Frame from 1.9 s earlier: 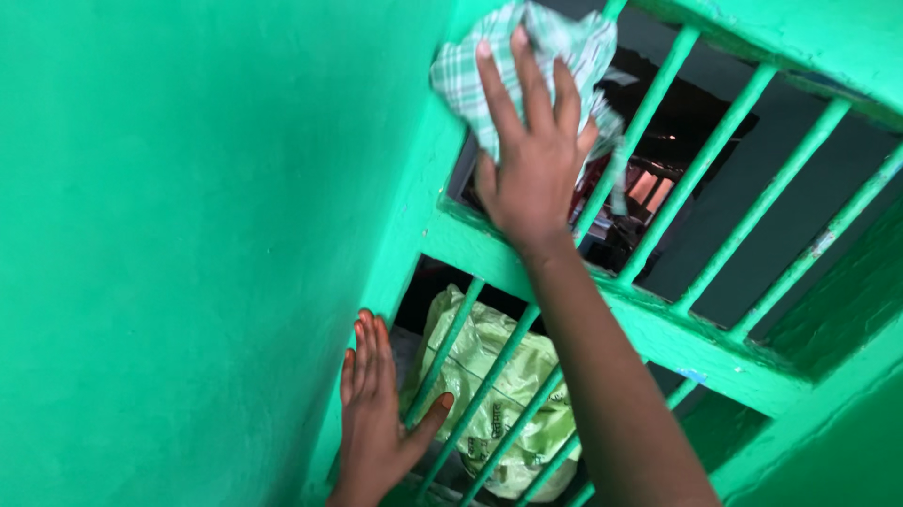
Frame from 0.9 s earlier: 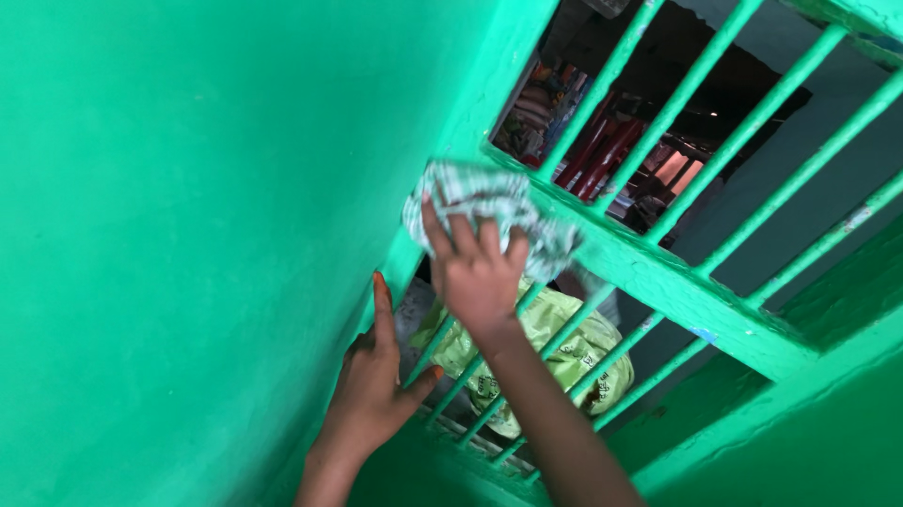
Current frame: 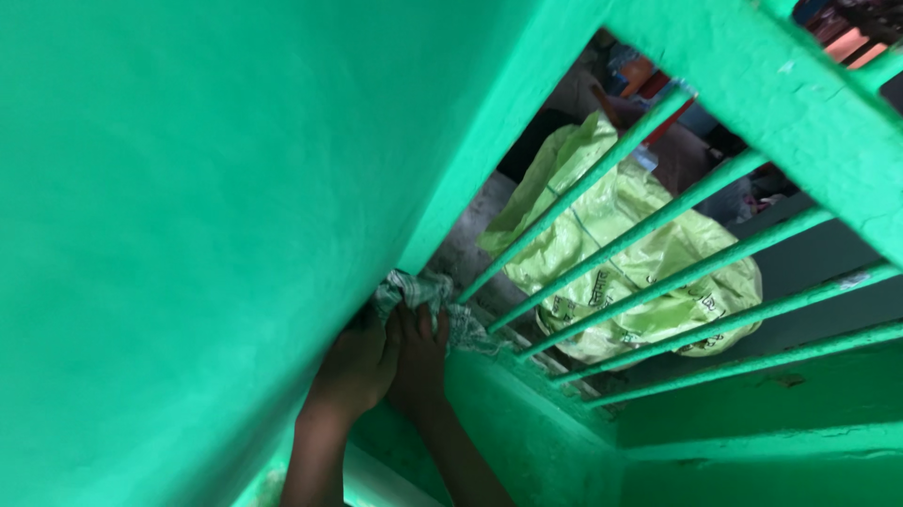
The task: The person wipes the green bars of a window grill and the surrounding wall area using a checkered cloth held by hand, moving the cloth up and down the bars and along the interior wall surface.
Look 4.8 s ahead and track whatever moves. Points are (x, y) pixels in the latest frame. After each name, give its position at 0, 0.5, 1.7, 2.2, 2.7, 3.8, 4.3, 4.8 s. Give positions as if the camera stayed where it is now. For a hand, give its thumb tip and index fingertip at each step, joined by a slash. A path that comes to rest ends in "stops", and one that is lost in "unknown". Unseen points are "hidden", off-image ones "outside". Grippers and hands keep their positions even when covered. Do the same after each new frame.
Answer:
green and white checkered cloth: (427, 307) (419, 402) (445, 404) (453, 419) (542, 489) (467, 484) outside hidden
left hand: (396, 330)/(377, 305) (401, 335)/(381, 280) (434, 346)/(428, 298) (485, 403)/(499, 374) (467, 423)/(479, 402) (612, 373)/(630, 343) outside outside
right hand: (376, 352)/(393, 309) (424, 330)/(414, 337) (344, 439)/(378, 367) (401, 452)/(414, 406) (506, 492)/(539, 461) (514, 460)/(489, 443) outside unknown

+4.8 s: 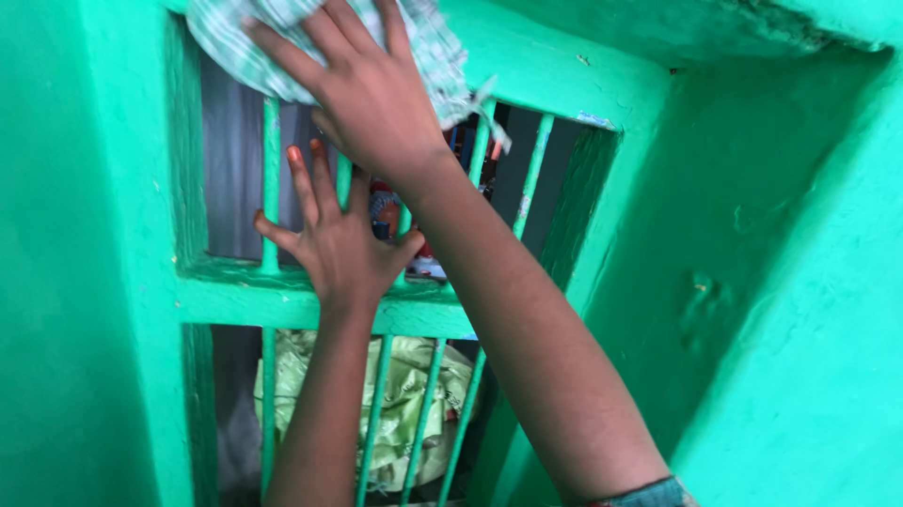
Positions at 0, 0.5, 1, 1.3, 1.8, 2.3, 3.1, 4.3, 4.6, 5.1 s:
green and white checkered cloth: (332, 42) (598, 98) (586, 122) (570, 142) (508, 187) (499, 218) (492, 223) (495, 232) (502, 236) (516, 192)
left hand: (425, 237)/(363, 158) (408, 241)/(354, 169) (407, 238)/(353, 175) (400, 239)/(352, 182) (398, 240)/(426, 157) (415, 228)/(335, 126) (412, 225)/(302, 133) (401, 226)/(295, 133) (400, 231)/(293, 138) (400, 235)/(298, 145)
right hand: (321, 100)/(247, 12) (563, 145)/(588, 87) (548, 183)/(572, 116) (518, 193)/(548, 129) (454, 209)/(501, 161) (463, 222)/(493, 178) (459, 237)/(487, 191) (470, 265)/(479, 204) (479, 275)/(483, 216) (445, 216)/(524, 180)

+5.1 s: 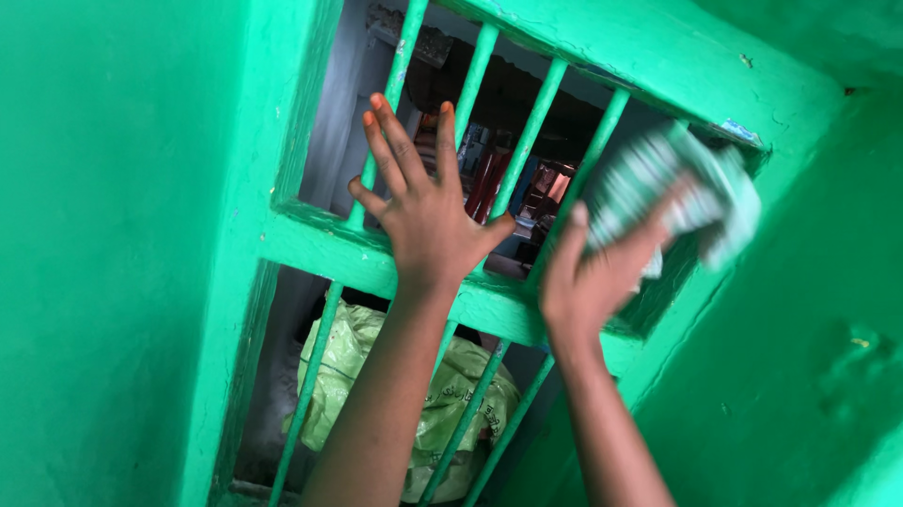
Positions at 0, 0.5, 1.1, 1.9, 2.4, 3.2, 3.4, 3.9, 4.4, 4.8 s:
green and white checkered cloth: (670, 197) (655, 140) (624, 174) (591, 236) (552, 242) (545, 117) (541, 127) (490, 77) (464, 153) (478, 191)
left hand: (513, 221)/(440, 106) (517, 218)/(443, 101) (511, 209)/(442, 99) (531, 209)/(448, 104) (517, 212)/(438, 98) (477, 172)/(425, 93) (470, 180)/(425, 101) (504, 224)/(427, 107) (457, 210)/(373, 121) (458, 236)/(446, 171)
right hand: (578, 209)/(683, 187) (561, 178)/(582, 104) (551, 192)/(563, 151) (517, 243)/(519, 225) (542, 291)/(530, 224) (487, 170)/(490, 81) (479, 177)/(481, 102) (494, 120)/(463, 61) (402, 213)/(405, 138) (396, 255)/(396, 203)

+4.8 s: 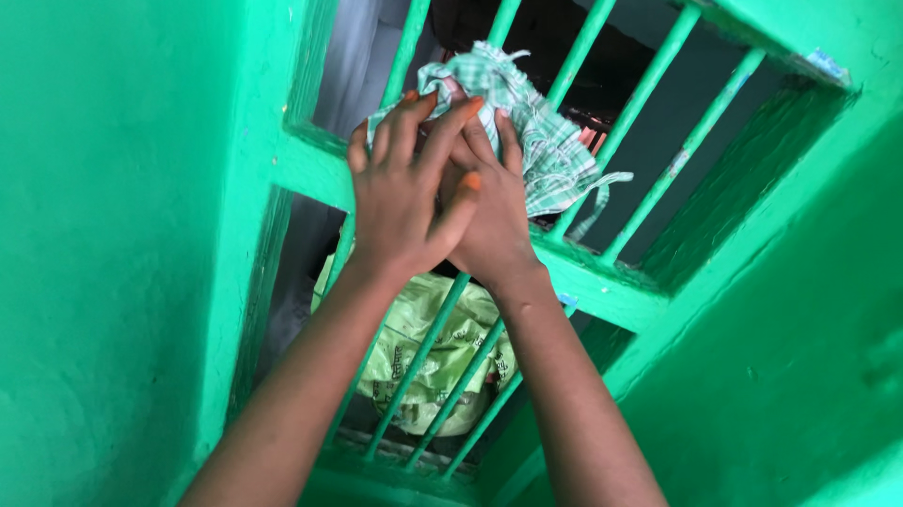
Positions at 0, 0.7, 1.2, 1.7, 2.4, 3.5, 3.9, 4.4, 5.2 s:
green and white checkered cloth: (501, 134) (525, 167) (609, 256) (648, 247) (641, 272) (398, 206) (563, 270) (557, 313) (469, 397)
left hand: (477, 181)/(468, 105) (514, 238)/(480, 106) (490, 293)/(499, 151) (486, 281)/(481, 178) (450, 289)/(457, 176) (457, 420)/(432, 326) (439, 435)/(434, 335) (422, 422)/(417, 345) (411, 437)/(422, 347)
right hand: (408, 199)/(411, 143) (411, 221)/(433, 169) (558, 297)/(582, 250) (558, 255)/(636, 204) (587, 296)/(609, 249) (373, 256)/(346, 183) (512, 312)/(520, 254) (492, 333)/(516, 288) (442, 437)/(454, 377)

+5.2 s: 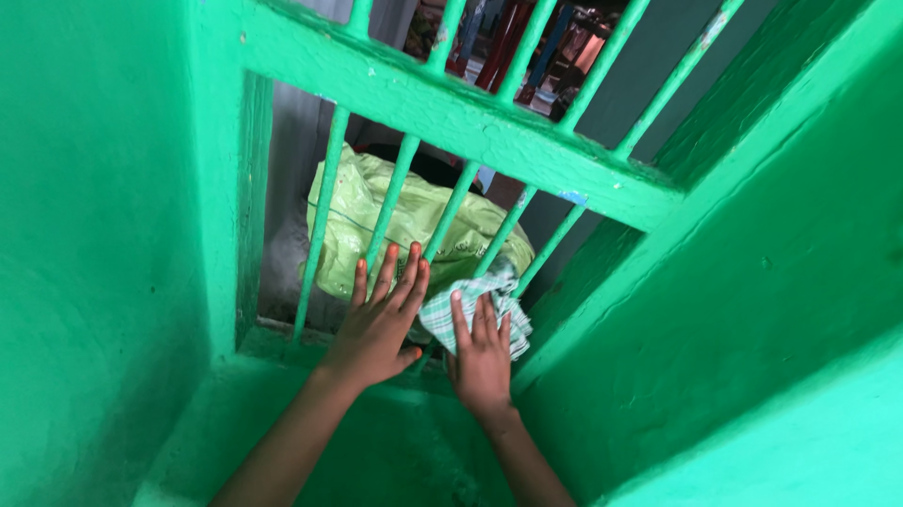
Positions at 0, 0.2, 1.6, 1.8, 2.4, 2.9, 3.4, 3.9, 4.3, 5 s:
green and white checkered cloth: (476, 313) (458, 340) (434, 267) (392, 187) (415, 223) (433, 245) (395, 194) (387, 222) (394, 228) (349, 284)
left hand: (419, 353)/(426, 261) (413, 339)/(423, 261) (369, 225)/(361, 185) (358, 224)/(326, 156) (352, 263)/(340, 186) (363, 250)/(322, 162) (353, 227)/(288, 169) (293, 227)/(297, 205) (302, 236)/(307, 218) (291, 276)/(289, 274)
right hand: (449, 353)/(460, 293) (445, 385)/(435, 333) (464, 352)/(415, 282) (373, 212)/(351, 126) (360, 254)/(363, 189) (403, 278)/(381, 266) (312, 216)/(305, 176) (317, 235)/(319, 233) (316, 246)/(314, 251) (300, 305)/(302, 270)

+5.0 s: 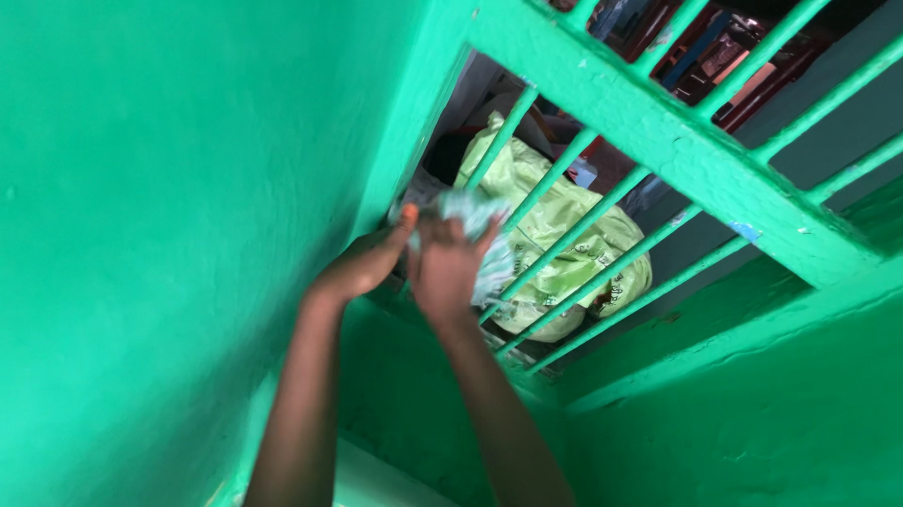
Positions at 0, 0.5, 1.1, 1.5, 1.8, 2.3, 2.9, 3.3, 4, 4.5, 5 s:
green and white checkered cloth: (459, 246) (438, 312) (452, 383) (516, 420) (452, 401) (496, 411) (378, 332) (344, 423) (448, 422) outside outside
left hand: (413, 220)/(401, 220) (427, 285)/(392, 299) (451, 320)/(427, 293) (453, 311)/(428, 265) (451, 324)/(434, 267) (445, 316)/(434, 288) (449, 286)/(437, 243) (477, 300)/(458, 253) (455, 308)/(450, 272) (457, 321)/(450, 265) (518, 431)/(517, 346)
right hand: (410, 249)/(422, 219) (395, 323)/(389, 297) (475, 398)/(450, 362) (501, 404)/(507, 380) (461, 385)/(469, 361) (473, 405)/(488, 364) (348, 338)/(360, 302) (360, 454)/(322, 423) (468, 429)/(453, 387) (864, 85)/outside (851, 109)/outside

